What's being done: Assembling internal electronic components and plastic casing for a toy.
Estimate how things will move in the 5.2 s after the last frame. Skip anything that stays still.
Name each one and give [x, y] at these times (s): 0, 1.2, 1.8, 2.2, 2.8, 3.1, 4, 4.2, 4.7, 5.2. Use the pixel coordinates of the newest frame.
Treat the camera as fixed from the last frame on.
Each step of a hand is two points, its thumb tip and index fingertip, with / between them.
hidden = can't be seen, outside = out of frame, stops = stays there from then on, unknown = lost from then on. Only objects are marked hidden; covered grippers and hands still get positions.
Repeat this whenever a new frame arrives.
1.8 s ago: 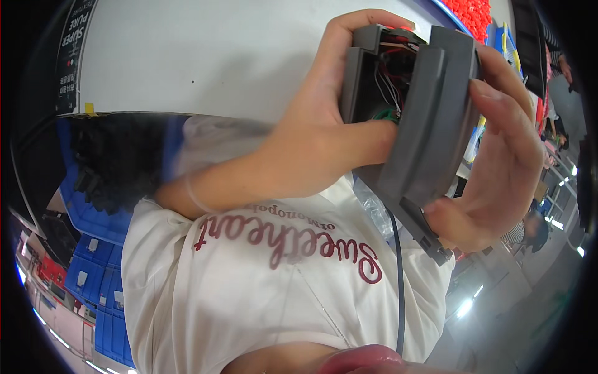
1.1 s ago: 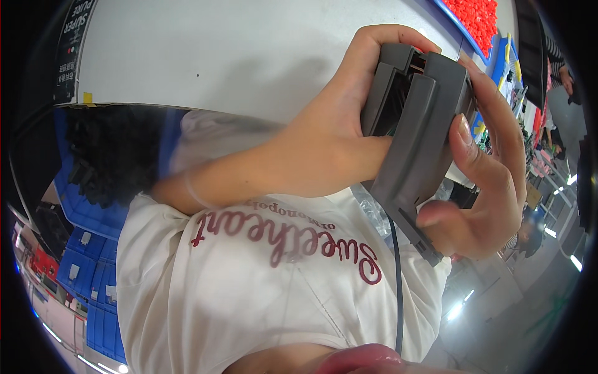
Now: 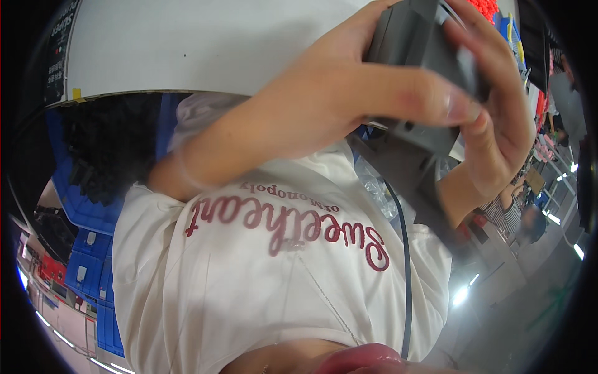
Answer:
assembled gray toy casing with long rail: [420, 84] [355, 37] hidden hidden hidden hidden hidden hidden hidden hidden
gray L-shaped casing half with round hole: hidden hidden hidden hidden hidden hidden hidden hidden [165, 135] [387, 13]
left hand: [436, 51]/[434, 41] [268, 123]/outside unknown
right hand: [470, 128]/[471, 28] outside/[378, 33] outside [349, 11]/[312, 7] [331, 12]/[310, 8] [329, 8]/outside outside outside [293, 185]/[246, 25] [387, 57]/[407, 1]

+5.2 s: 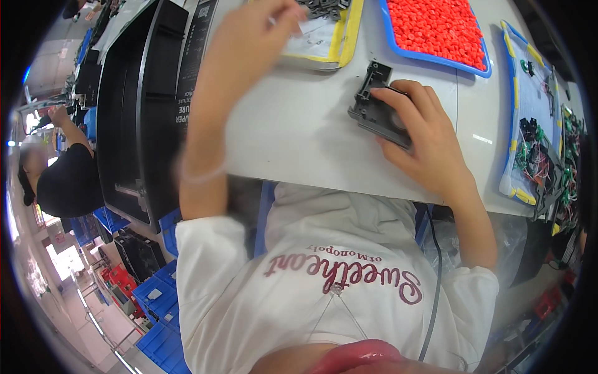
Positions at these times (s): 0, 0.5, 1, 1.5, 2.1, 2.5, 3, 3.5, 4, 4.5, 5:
small gray button holder plate: hidden hidden hidden [358, 20] [365, 28] [368, 28] [372, 31] [366, 25] [371, 27] [374, 29] [376, 33]
left hand: [304, 21]/[300, 23] [281, 6]/[273, 3] outside [353, 21]/[354, 12] [361, 31]/[362, 17] [359, 29]/[365, 14] [361, 27]/[369, 11] [370, 26]/[375, 7] outside [365, 26]/[362, 4] [363, 19]/[360, 7]
right hand: [390, 143]/[381, 97] [448, 21]/[447, 11] [427, 1]/outside [433, 4]/[440, 6] [436, 7]/[439, 10] [384, 30]/[389, 25] [383, 29]/[392, 23] [393, 23]/[402, 11] [437, 18]/[439, 14] [427, 27]/[427, 23] [381, 20]/[382, 9]

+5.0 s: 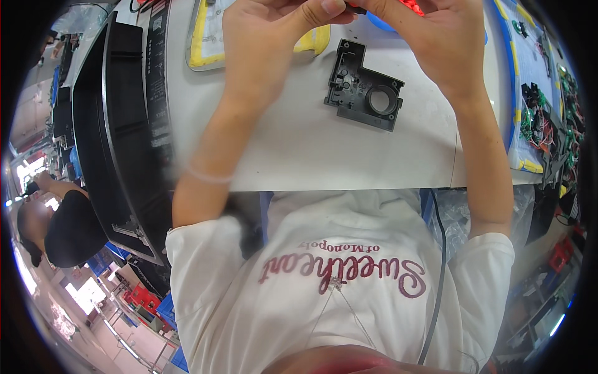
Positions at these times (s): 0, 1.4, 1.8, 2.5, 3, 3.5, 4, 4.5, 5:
gray L-shaped casing half with round hole: [364, 90] [388, 114] [403, 77] [400, 87] [309, 21] [282, 56] [339, 72] [330, 59] [340, 69]
small gray button holder plate: [355, 9] [444, 31] [468, 53] [430, 82] [442, 52] [407, 67] [380, 77] [401, 81] [387, 81]
red round button: hidden hidden hidden hidden hidden [398, 67] [377, 77] [398, 79] [385, 81]
left hand: outside [366, 123]/[389, 87] [399, 106]/[382, 54] [415, 83]/[435, 54] [308, 2]/outside [233, 60]/outside [340, 140]/outside [369, 92]/outside [388, 106]/[372, 0]
right hand: outside [448, 44]/[428, 17] [479, 56]/[458, 16] [444, 86]/[446, 49] [451, 47]/[443, 15] [409, 84]/[420, 37] [384, 92]/[401, 65] [383, 109]/[403, 66] [388, 106]/[399, 72]

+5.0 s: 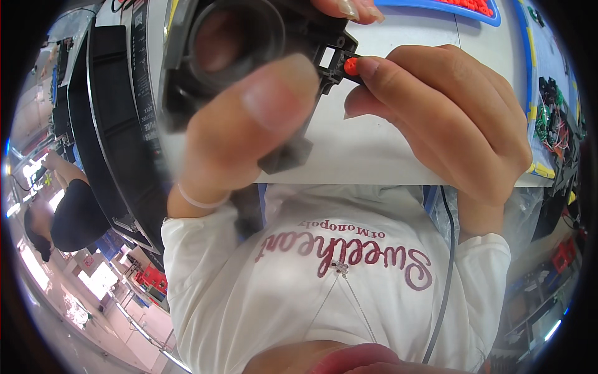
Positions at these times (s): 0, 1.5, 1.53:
gray L-shaped casing half with round hole: [257, 70] [269, 46] [274, 47]
small gray button holder plate: [355, 67] [318, 35] [321, 35]
red round button: [352, 66] [311, 36] [315, 36]
left hand: [306, 121]/outside [201, 9]/outside [208, 9]/outside

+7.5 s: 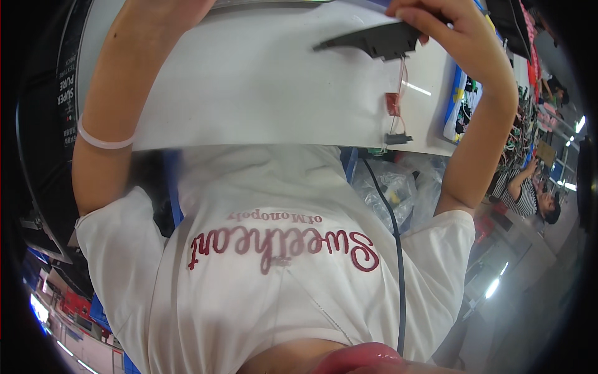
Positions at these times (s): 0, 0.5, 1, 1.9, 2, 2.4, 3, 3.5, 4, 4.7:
gray L-shaped casing half with round hole: hidden hidden [305, 38] [321, 66] [320, 68] [323, 68] [322, 23] [326, 2] [347, 42] outside
small gray button holder plate: hidden hidden [353, 32] [348, 61] [349, 62] [355, 63] [356, 49] [362, 33] [369, 92] [363, 21]
red round button: hidden hidden [346, 30] [343, 58] [344, 58] [350, 59] [349, 45] hidden hidden [356, 16]
red round button: hidden hidden [358, 32] [352, 62] [353, 63] [359, 65] [360, 51] [366, 32] [370, 94] [369, 25]
gray panel with wired circuit board and speaker: [388, 61] [340, 61] [336, 84] [345, 114] [345, 116] [374, 111] [408, 54] [417, 36] [423, 19] [370, 40]
right hand: [402, 9]/[400, 14] [363, 8]/outside [351, 32]/[359, 17] [340, 153]/[353, 144] [340, 156]/[350, 148] [400, 160]/[419, 145] [447, 69]/[468, 53] [464, 50]/[481, 44] [459, 40]/[481, 33] [411, 58]/[433, 40]

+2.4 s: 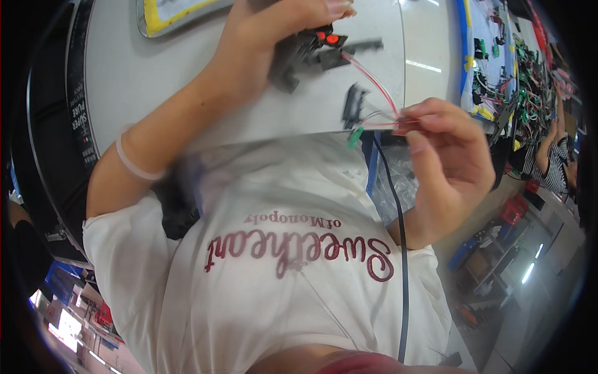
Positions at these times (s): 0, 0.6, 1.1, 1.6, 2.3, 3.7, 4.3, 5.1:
gray L-shaped casing half with round hole: [297, 51] [295, 11] outside [315, 20] outside [287, 92] [281, 94] [281, 92]
small gray button holder plate: [328, 38] [336, 28] [332, 9] [351, 65] outside [347, 87] hidden hidden
red round button: [321, 36] [328, 26] hidden hidden outside [341, 85] hidden hidden
red round button: [333, 39] [341, 29] [336, 8] [353, 67] outside [353, 87] hidden hidden
gray panel with wired circuit board and speaker: [374, 89] [396, 23] [400, 3] outside [348, 16] [293, 72] [267, 77] [252, 86]
left hand: [314, 22]/outside outside outside [342, 49]/[386, 5] outside [260, 123]/[326, 4] [335, 68]/outside [346, 182]/[339, 8]
right hand: [411, 138]/[427, 117] [441, 32]/[459, 11] [453, 8]/outside outside [397, 26]/[414, 2] [385, 105]/[401, 97] [352, 85]/[361, 79] [328, 85]/[338, 84]

